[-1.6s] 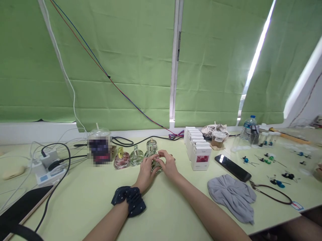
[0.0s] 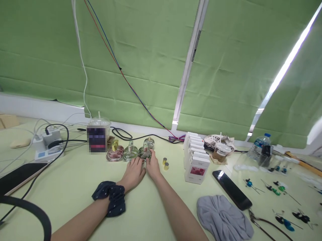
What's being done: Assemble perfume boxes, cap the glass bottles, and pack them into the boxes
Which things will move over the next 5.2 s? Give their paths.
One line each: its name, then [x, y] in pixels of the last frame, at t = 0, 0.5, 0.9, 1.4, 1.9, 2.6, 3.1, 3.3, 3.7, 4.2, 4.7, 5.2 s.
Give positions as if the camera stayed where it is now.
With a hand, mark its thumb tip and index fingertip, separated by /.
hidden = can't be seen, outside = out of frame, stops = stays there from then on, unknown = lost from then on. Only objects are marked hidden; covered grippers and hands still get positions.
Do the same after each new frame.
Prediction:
round yellowish glass perfume bottle: [148, 145] [148, 145] [148, 145] [154, 145] [159, 151] [158, 152] [158, 154] [157, 155] [152, 162] [152, 164] [151, 167] [154, 170]
round yellowish glass perfume bottle: [149, 141] [149, 141] [150, 141] [155, 142] [161, 147] [160, 148] stops
left hand: [143, 167]/[144, 164] [143, 167]/[144, 164] [143, 168]/[144, 165] [143, 168]/[144, 165] [143, 167]/[145, 164] [144, 167]/[145, 166] [144, 168]/[147, 166] [145, 168]/[147, 164] [147, 169]/[150, 154] [147, 171]/[153, 155] [151, 172]/[153, 161] [152, 172]/[153, 164]
right hand: [148, 160]/[149, 149] [156, 148]/[157, 139] [149, 148]/[150, 137] [153, 150]/[155, 141] [159, 156]/[160, 146] [161, 156]/[163, 150] [163, 156]/[162, 151] [163, 157]/[160, 151] [161, 157]/[157, 152] [165, 167]/[164, 161] [165, 162]/[165, 164] [164, 161]/[166, 166]

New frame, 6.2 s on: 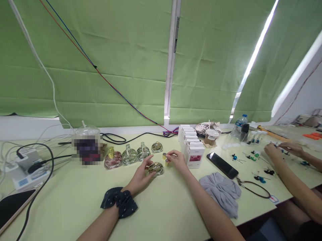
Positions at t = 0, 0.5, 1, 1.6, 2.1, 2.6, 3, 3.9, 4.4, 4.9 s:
gold bottle cap: [167, 163] [167, 163] [167, 163] [167, 163] [168, 162] [168, 162] [170, 156] [156, 162] stops
left hand: [154, 171]/[153, 156] [155, 172]/[156, 159] [155, 172]/[157, 162] [155, 172]/[157, 162] [155, 172]/[157, 162] [155, 172]/[157, 162] [154, 172]/[155, 158] [155, 172]/[157, 157] [154, 172]/[157, 160] [155, 172]/[157, 160]
right hand: [165, 155]/[168, 156] [155, 162]/[156, 158] [155, 164]/[156, 158] [166, 157]/[166, 157] [167, 166]/[163, 161] [168, 164]/[166, 161] [165, 155]/[164, 151] [156, 163]/[155, 159] [155, 164]/[156, 160] [155, 170]/[155, 159]

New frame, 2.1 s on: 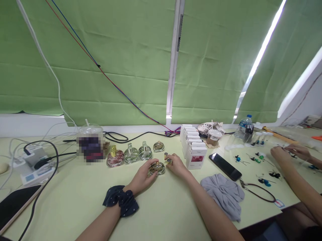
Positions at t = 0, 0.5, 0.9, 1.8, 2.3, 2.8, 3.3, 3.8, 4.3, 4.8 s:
round yellowish glass perfume bottle: [157, 168] [157, 168] [157, 168] [156, 169] [156, 168] [156, 169] [155, 167] [156, 161] [157, 155] [157, 153]
gold bottle cap: [169, 161] [170, 162] [171, 155] [158, 161] [158, 161] [158, 163] [158, 161] [159, 155] [159, 149] [159, 147]
left hand: [156, 171]/[158, 161] [156, 171]/[158, 161] [156, 171]/[156, 157] [156, 172]/[158, 157] [156, 172]/[158, 160] [157, 172]/[158, 160] [155, 173]/[153, 154] [150, 168]/[149, 160] [150, 169]/[151, 166] [150, 170]/[153, 167]
right hand: [168, 166]/[164, 160] [170, 163]/[168, 161] [167, 154]/[165, 151] [157, 162]/[157, 158] [156, 163]/[158, 159] [157, 169]/[157, 159] [159, 169]/[157, 157] [160, 162]/[158, 152] [161, 156]/[158, 147] [159, 154]/[159, 145]

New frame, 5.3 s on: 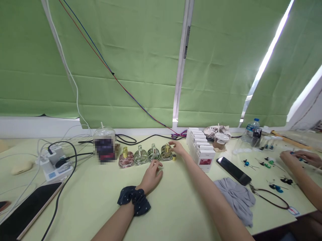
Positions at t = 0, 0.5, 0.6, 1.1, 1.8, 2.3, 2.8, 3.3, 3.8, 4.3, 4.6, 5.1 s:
round yellowish glass perfume bottle: [167, 148] [176, 146] [177, 144] [165, 167] stops
gold bottle cap: [174, 158] [174, 158] [174, 158] [174, 158] [175, 157] [179, 157] [176, 164] [177, 166] [177, 166] hidden hidden hidden
left hand: [160, 171]/[163, 168] [161, 171]/[163, 166] [162, 170]/[163, 163] [167, 173]/[165, 158] [165, 175]/[165, 159] [164, 174]/[165, 158] [166, 172]/[165, 158] [165, 171]/[164, 157] [166, 172]/[164, 157] [166, 172]/[167, 162] stops
right hand: [170, 147]/[169, 144] [178, 147]/[177, 144] [179, 146]/[178, 143] [169, 170]/[167, 163] [174, 159]/[173, 156] [176, 152]/[177, 159] [174, 164]/[177, 164] [180, 152]/[182, 152] [169, 159]/[171, 158] [163, 165]/[167, 159] [163, 165]/[166, 158] [168, 160]/[170, 157]

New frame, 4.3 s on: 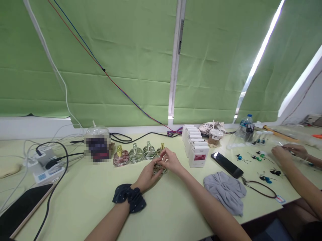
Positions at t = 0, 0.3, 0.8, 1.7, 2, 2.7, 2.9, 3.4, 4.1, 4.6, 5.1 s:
round yellowish glass perfume bottle: [160, 167] [160, 167] [160, 168] [159, 168] [159, 169] [158, 169] [160, 167] [164, 159] [162, 153] stops
gold bottle cap: hidden hidden hidden [167, 156] [161, 157] [161, 161] [160, 163] [164, 153] [162, 146] stops
left hand: [161, 170]/[161, 160] [161, 170]/[162, 160] [161, 170]/[162, 160] [160, 171]/[161, 157] [160, 171]/[159, 154] [160, 170]/[163, 159] [160, 172]/[161, 157] [157, 169]/[157, 161] [157, 171]/[158, 163] [158, 171]/[159, 163] [159, 171]/[161, 169]
right hand: [158, 163]/[161, 157] [158, 163]/[160, 156] [162, 158]/[164, 155] [163, 158]/[166, 157] [156, 162]/[161, 160] [157, 166]/[161, 164] [158, 171]/[161, 163] [166, 161]/[166, 155] [163, 159]/[164, 146] [162, 157]/[164, 144] [167, 162]/[171, 153]

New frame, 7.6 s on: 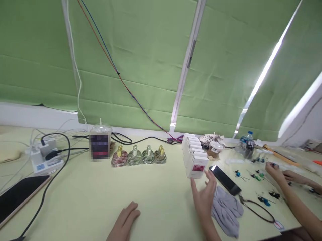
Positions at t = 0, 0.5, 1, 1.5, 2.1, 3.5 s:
white perfume box with red picture: [198, 167] [199, 165] [198, 181] [169, 210] [163, 205] [148, 202]
left hand: [127, 225]/[139, 211] [129, 227]/[140, 212] [133, 223]/[140, 210] [160, 223]/[163, 195] [159, 209]/[159, 194] [138, 210]/[141, 206]
right hand: [193, 177]/[205, 170] [191, 164]/[208, 155] [199, 184]/[209, 165] [177, 228]/[169, 178] [186, 209]/[185, 196] [162, 207]/[164, 195]

